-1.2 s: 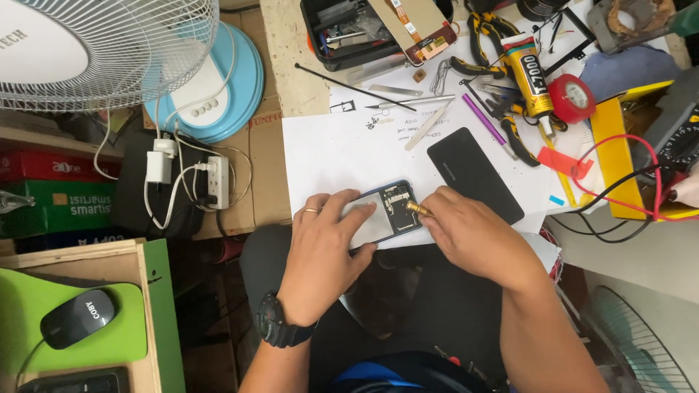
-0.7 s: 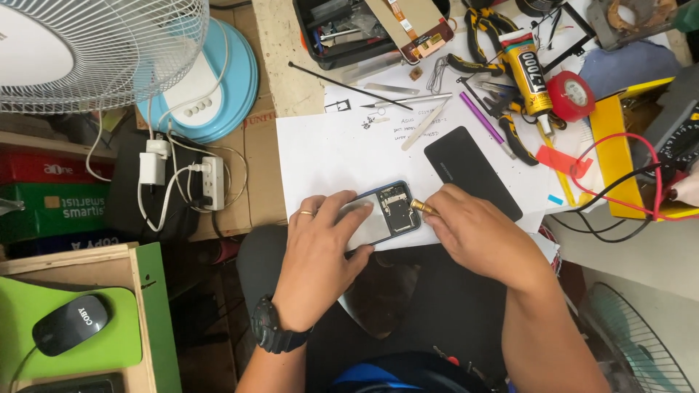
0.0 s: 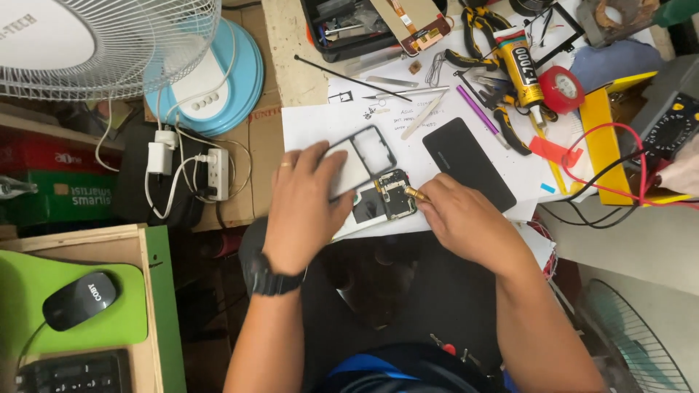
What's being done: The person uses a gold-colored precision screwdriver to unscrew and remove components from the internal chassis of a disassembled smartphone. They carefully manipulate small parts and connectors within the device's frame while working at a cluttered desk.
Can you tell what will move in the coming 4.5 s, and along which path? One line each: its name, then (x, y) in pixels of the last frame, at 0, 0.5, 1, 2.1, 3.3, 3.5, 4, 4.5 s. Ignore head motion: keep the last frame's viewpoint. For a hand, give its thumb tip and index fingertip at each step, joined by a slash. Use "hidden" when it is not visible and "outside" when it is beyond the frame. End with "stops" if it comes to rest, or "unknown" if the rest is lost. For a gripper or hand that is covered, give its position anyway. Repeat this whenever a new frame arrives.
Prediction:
gold precision screwdriver: (416, 194) (410, 195) (411, 195) (404, 198) (469, 177) (462, 184) stops
left hand: (347, 195)/(343, 155) (349, 182)/(337, 150) (373, 219)/(371, 197) (391, 232)/(391, 217) (394, 233)/(398, 211) stops
right hand: (426, 204)/(426, 210) (420, 207)/(423, 207) (422, 205)/(426, 204) (418, 206)/(428, 211) (448, 189)/(462, 170) (438, 194)/(449, 179) stops

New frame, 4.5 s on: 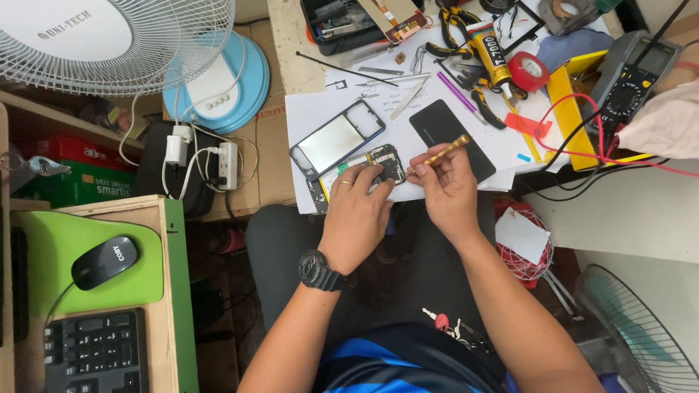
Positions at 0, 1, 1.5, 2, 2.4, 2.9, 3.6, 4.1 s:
gold precision screwdriver: (442, 154) (411, 167) (409, 165) hidden hidden hidden (413, 167) hidden
left hand: (385, 203)/(390, 182) (385, 205)/(390, 183) (386, 204)/(391, 183) (386, 205)/(390, 183) (386, 204)/(390, 183) (387, 204)/(390, 184) (347, 162)/(339, 132) (341, 157)/(324, 127)
right hand: (421, 164)/(429, 150) (409, 172)/(403, 144) (407, 165)/(391, 142) (408, 163)/(396, 138) (405, 165)/(397, 145) (406, 164)/(396, 143) (411, 168)/(402, 145) (405, 166)/(400, 149)

